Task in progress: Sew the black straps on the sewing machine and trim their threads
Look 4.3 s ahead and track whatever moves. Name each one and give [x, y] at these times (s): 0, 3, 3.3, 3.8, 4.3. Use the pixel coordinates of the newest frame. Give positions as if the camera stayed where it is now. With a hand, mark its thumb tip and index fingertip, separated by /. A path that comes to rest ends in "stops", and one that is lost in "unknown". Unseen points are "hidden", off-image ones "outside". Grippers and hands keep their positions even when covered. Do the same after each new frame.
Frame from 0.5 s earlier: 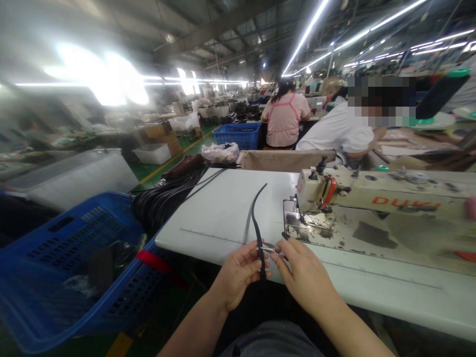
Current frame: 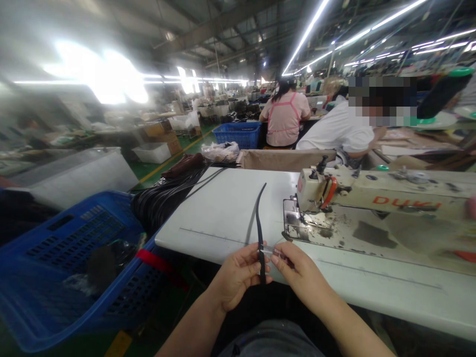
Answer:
black strap: [262, 258] hidden [310, 251] [308, 246] [307, 239]
metal thread snips: [275, 254] hidden [321, 268] [316, 265] [311, 253]
left hand: [265, 266]/[266, 245] [297, 268]/[302, 249] [265, 227]/[254, 211] [302, 243]/[293, 217] [301, 241]/[301, 222]

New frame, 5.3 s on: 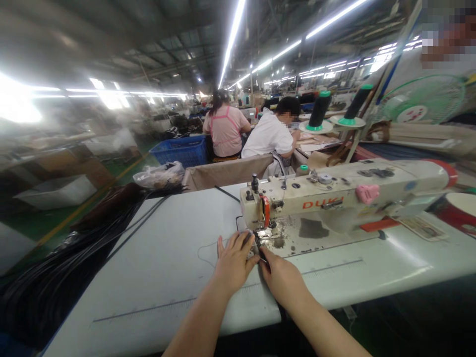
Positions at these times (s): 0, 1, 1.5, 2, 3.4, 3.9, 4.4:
black strap: [261, 253] [261, 254] [261, 249] [259, 244] [220, 246] [204, 254] [213, 272]
metal thread snips: [265, 261] [267, 275] [266, 272] [267, 274] [241, 272] [235, 280] [228, 288]
left hand: [255, 254]/[255, 235] [249, 251]/[245, 233] [247, 218]/[246, 206] unknown
right hand: [264, 260]/[260, 248] [271, 276]/[264, 254] [271, 274]/[264, 255] [273, 274]/[262, 255] [251, 279]/[236, 249] unknown

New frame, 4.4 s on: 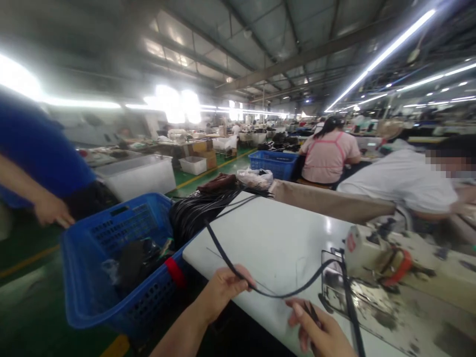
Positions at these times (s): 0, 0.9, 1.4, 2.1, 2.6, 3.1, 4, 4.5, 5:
black strap: [305, 287] [332, 274] [323, 279] [328, 280] [337, 267] [355, 292] [357, 322] [356, 341] [353, 321]
metal thread snips: [312, 314] [321, 341] [338, 341] [318, 317] outside outside outside outside outside
left hand: [250, 283]/[255, 285] [317, 329]/[318, 305] [302, 307]/[303, 317] [305, 325]/[304, 339] [221, 326]/[218, 322] [291, 332]/[288, 297] [336, 305]/[352, 307] [332, 311]/[353, 310] [333, 312]/[353, 311]
right hand: [296, 306]/[288, 309] [303, 328]/[297, 338] [338, 342]/[329, 335] [319, 323]/[320, 324] [378, 356]/outside outside outside/[357, 340] outside/[475, 329] outside

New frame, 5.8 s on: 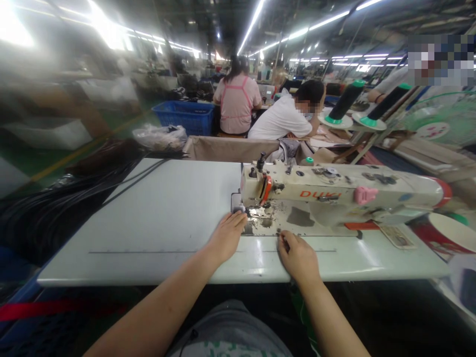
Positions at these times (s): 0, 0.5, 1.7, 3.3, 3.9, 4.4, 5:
black strap: [244, 211] [243, 210] [271, 285] [249, 227] [248, 224] [249, 223] [233, 202]
metal thread snips: [283, 240] [283, 241] [359, 321] [256, 247] [255, 244] [258, 241] [231, 232]
left hand: [235, 228]/[248, 218] [232, 226]/[248, 218] [234, 272]/[235, 277] [246, 201]/[250, 190] [244, 200]/[249, 194] [241, 190]/[240, 190] [212, 203]/[209, 205]
right hand: [283, 238]/[281, 234] [284, 239]/[282, 234] [338, 321]/[344, 331] [253, 246]/[252, 233] [252, 243]/[252, 230] [255, 241]/[256, 227] [229, 231]/[227, 239]

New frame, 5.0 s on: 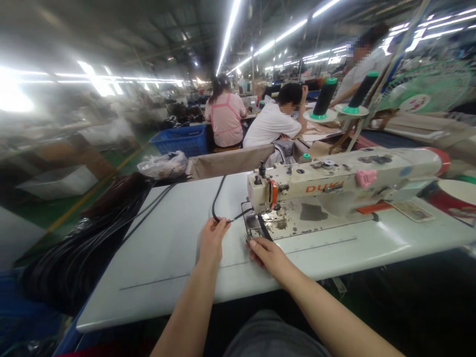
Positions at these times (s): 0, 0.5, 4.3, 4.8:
black strap: [244, 212] [241, 220] [267, 234] [271, 246]
metal thread snips: [250, 241] [232, 244] [275, 260] [285, 250]
left hand: [225, 218]/[222, 219] [215, 242]/[212, 240] [263, 246]/[270, 234] [264, 247]/[267, 232]
right hand: [248, 241]/[247, 249] [229, 236]/[228, 250] [277, 253]/[269, 238] [294, 250]/[283, 240]

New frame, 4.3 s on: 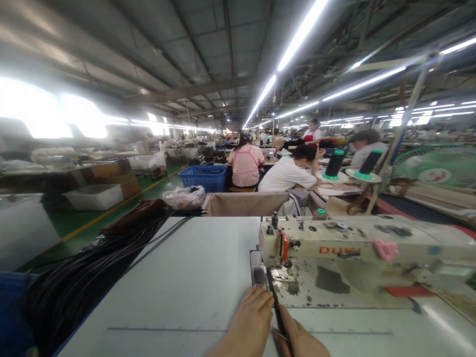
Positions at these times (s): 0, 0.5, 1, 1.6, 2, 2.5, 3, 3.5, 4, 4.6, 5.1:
black strap: [274, 296] [278, 315] [274, 297] [268, 277] [263, 269] [262, 269] [257, 237] [250, 239] [241, 239] [240, 245] [243, 250]
metal thread snips: [282, 338] [296, 326] [297, 328] [296, 325] [297, 328] [296, 327] [298, 327] [297, 328] stops
left hand: [268, 311]/[278, 296] [270, 313]/[274, 294] [270, 313]/[274, 294] [269, 306]/[272, 290] [261, 293]/[270, 282] [256, 286]/[268, 279] [265, 261]/[270, 255] [262, 265]/[265, 262] [259, 273]/[262, 273] [264, 288]/[266, 285] [280, 308]/[272, 291]
right hand: [284, 328]/[276, 303] [306, 328]/[293, 309] [303, 327]/[294, 315] [304, 329]/[294, 314] [302, 327]/[294, 314] [303, 328]/[294, 314] [304, 330]/[295, 315] [304, 330]/[296, 318] [303, 328]/[296, 319] [304, 331]/[296, 320] [304, 333]/[295, 317]

